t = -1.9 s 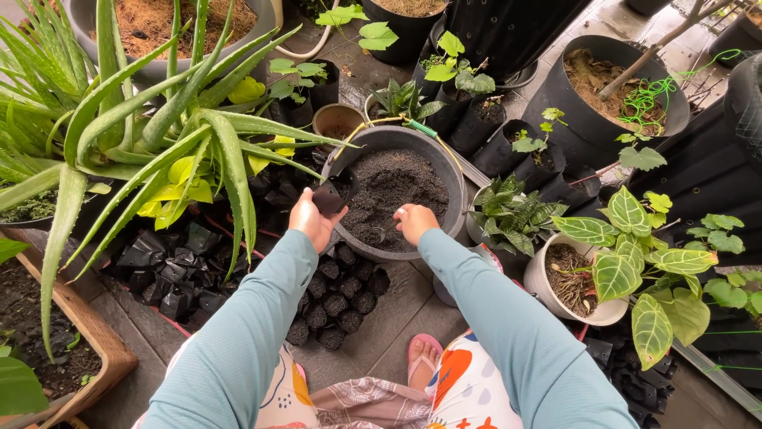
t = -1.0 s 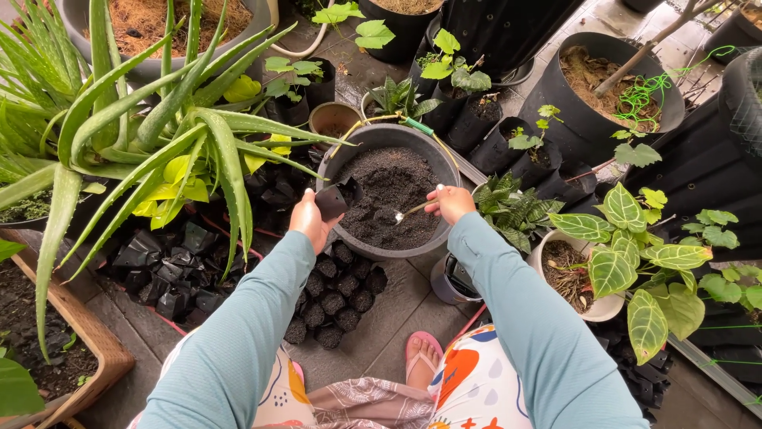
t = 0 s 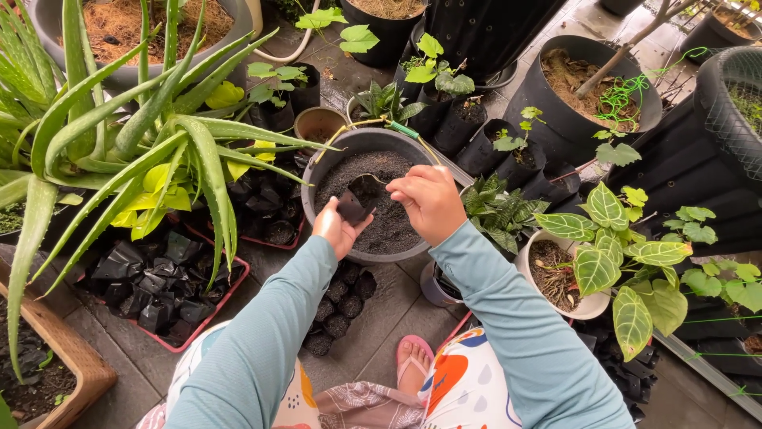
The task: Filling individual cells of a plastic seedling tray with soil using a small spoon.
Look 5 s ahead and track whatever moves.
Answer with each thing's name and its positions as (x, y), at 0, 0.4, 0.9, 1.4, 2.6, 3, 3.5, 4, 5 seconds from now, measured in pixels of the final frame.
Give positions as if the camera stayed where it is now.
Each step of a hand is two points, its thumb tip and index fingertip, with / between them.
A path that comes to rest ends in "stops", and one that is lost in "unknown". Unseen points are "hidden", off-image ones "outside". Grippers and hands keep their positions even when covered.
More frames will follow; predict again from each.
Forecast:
small metal spoon: (377, 181) (379, 175) (407, 206) (394, 228) (390, 189) (373, 169) (360, 189) (383, 186) (386, 224)
small black plastic seedling bag: (356, 204) (342, 203) (330, 202) (333, 204) (352, 213) (351, 197) (348, 204) (329, 199) (328, 202)
left hand: (332, 192)/(349, 196) (320, 191)/(336, 194) (304, 189)/(320, 193) (307, 192)/(324, 192) (333, 201)/(353, 197) (329, 191)/(354, 190) (324, 185)/(353, 190) (298, 185)/(315, 197) (300, 185)/(313, 193)
right hand: (389, 189)/(388, 191) (398, 182)/(396, 186) (421, 193)/(419, 199) (398, 219)/(395, 227) (423, 161)/(408, 175) (392, 199)/(386, 191) (369, 211)/(366, 199) (414, 176)/(402, 183) (384, 212)/(381, 222)

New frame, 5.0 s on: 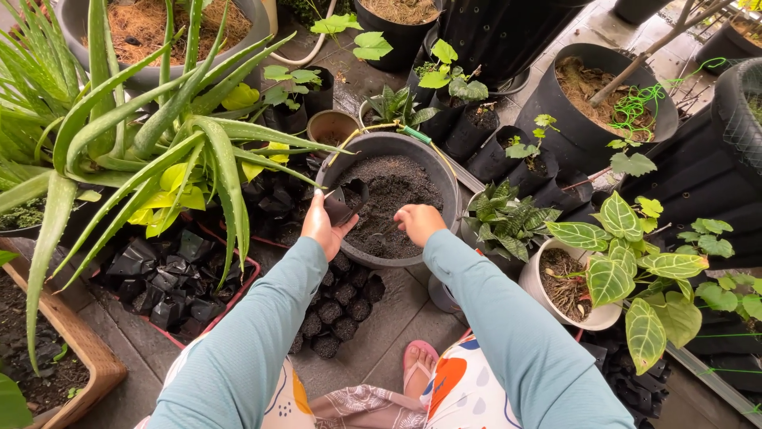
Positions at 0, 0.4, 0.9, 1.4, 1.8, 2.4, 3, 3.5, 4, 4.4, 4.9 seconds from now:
small metal spoon: (400, 226) (405, 219) (403, 197) (386, 184) (402, 176) (384, 239) (382, 237) (392, 223) (411, 195) (393, 182) (393, 187)
small black plastic seedling bag: (343, 204) (346, 209) (356, 216) (364, 204) (346, 204) (345, 202) (350, 205) (348, 207) (352, 212) (368, 206) (370, 204)
left hand: (316, 186)/(329, 194) (321, 193)/(339, 194) (332, 199)/(353, 199) (339, 194)/(355, 199) (319, 201)/(332, 205) (320, 188)/(333, 192) (326, 191)/(339, 195) (323, 195)/(334, 199) (328, 198)/(347, 195) (346, 200)/(362, 201) (345, 196)/(357, 202)
right hand: (398, 214)/(395, 224) (434, 196)/(424, 208) (444, 168)/(427, 181) (390, 206)/(390, 200) (427, 175)/(420, 177) (389, 214)/(392, 225) (387, 221)/(384, 228) (422, 204)/(410, 214) (455, 164)/(437, 179) (399, 197)/(395, 193) (401, 206)/(398, 199)

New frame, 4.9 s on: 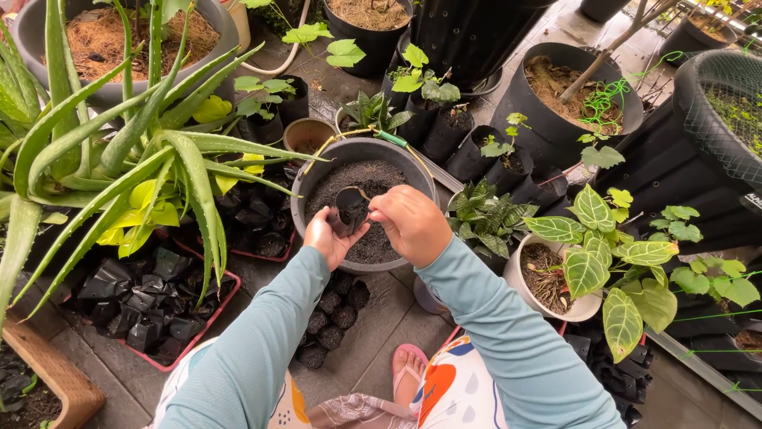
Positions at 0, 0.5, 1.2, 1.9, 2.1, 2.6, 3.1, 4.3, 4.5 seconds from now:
small metal spoon: (362, 194) (390, 198) (383, 233) (392, 201) (373, 198) (354, 191) (378, 225) (364, 252) (364, 252)
small black plastic seedling bag: (348, 213) (321, 212) (320, 213) (328, 221) (338, 224) (337, 212) (317, 210) (340, 218) (351, 226)
left hand: (323, 206)/(335, 212) (292, 205)/(307, 205) (295, 206)/(314, 199) (302, 209)/(321, 206) (315, 214)/(330, 215) (314, 206)/(337, 205) (305, 197)/(327, 193) (320, 199)/(334, 200) (334, 201)/(349, 205)
right hand: (371, 212)/(368, 205) (405, 180)/(406, 189) (385, 221)/(384, 232) (439, 171)/(420, 185) (411, 173)/(395, 187) (372, 209)/(370, 207) (384, 219)/(389, 221) (356, 227)/(351, 227) (362, 224)/(362, 231)

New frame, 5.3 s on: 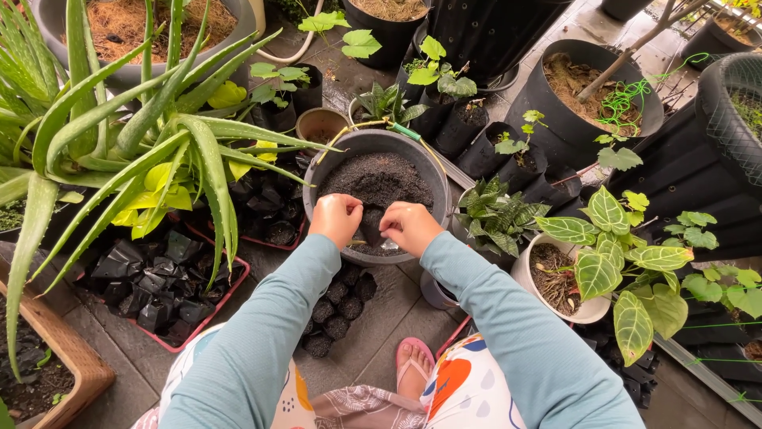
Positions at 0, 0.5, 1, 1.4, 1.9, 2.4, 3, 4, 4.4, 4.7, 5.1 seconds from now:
small black plastic seedling bag: (371, 225) (384, 246) (369, 303) (336, 338) (305, 369) (301, 354) (308, 358) stops
left hand: (358, 210)/(359, 208) (352, 221)/(359, 222) (329, 270)/(336, 256) (315, 317)/(327, 297) (290, 371)/(300, 352) (292, 359)/(301, 350) (343, 309)/(340, 317) (356, 313)/(341, 310) (345, 303)/(338, 297) (343, 294)/(339, 290) (237, 299)/(241, 291)
right hand: (384, 233)/(385, 233) (382, 245)/(385, 245) (357, 286)/(360, 288) (356, 305)/(355, 299) (356, 294)/(354, 285) (358, 293)/(354, 284) (395, 260)/(393, 247) (449, 283)/(449, 264) (442, 274)/(444, 255) (435, 286)/(436, 274) (467, 262)/(468, 255)

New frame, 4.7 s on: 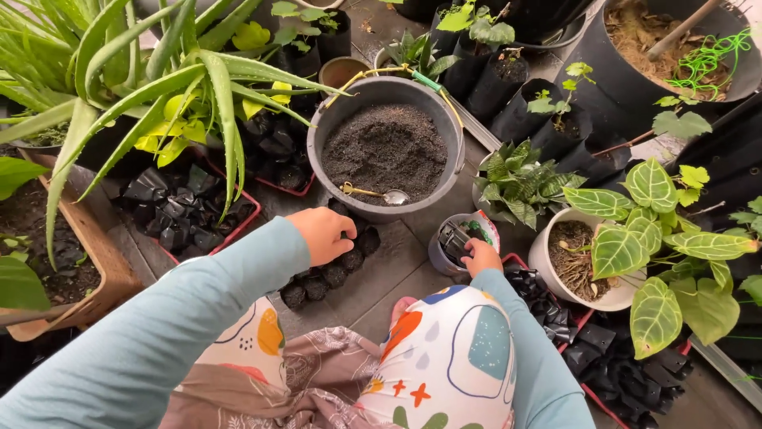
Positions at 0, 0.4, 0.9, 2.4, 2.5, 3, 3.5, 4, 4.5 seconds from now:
small black plastic seedling bag: hidden hidden hidden hidden hidden (486, 260) (430, 195) (383, 208) (378, 182)
left hand: (348, 239)/(348, 236) (239, 218)/(247, 214) (200, 393)/(196, 403) (381, 381)/(400, 361) (375, 381)/(393, 362) (376, 282)/(399, 247) (391, 163)/(396, 155) (370, 167)/(368, 173) (369, 185)/(368, 169)
right hand: (463, 261)/(466, 249) (497, 238)/(501, 231) outside/(511, 399) (492, 251)/(489, 242) (486, 265)/(481, 248) (492, 260)/(498, 257) (436, 192)/(449, 188) (377, 182)/(385, 180) (386, 192)/(388, 185)

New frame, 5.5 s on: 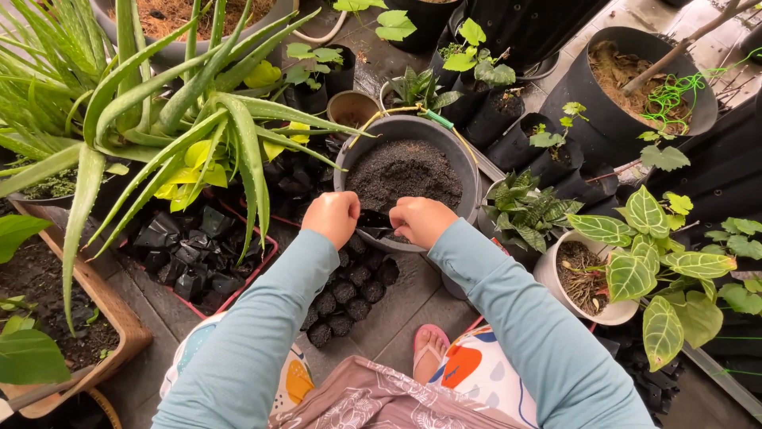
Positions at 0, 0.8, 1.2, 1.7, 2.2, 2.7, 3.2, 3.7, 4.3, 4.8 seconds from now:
small black plastic seedling bag: (374, 222) (370, 226) (384, 223) (379, 225) (381, 234) (385, 200) (371, 210) (371, 210) (352, 197) (349, 195)
left hand: (348, 215)/(352, 219) (349, 224)/(360, 216) (375, 235)/(373, 239) (360, 247)/(362, 245) (364, 264)/(357, 245) (359, 179)/(362, 177) (355, 182)/(375, 193) (355, 184)/(375, 192) (326, 173)/(349, 172) (322, 173)/(345, 172)
right hand: (397, 232)/(401, 227) (385, 247)/(384, 242) (394, 243)/(391, 240) (393, 261)/(391, 250) (402, 256)/(398, 247) (386, 210)/(404, 218) (406, 208)/(378, 200) (386, 219)/(371, 204) (399, 197)/(389, 187) (387, 227)/(379, 232)

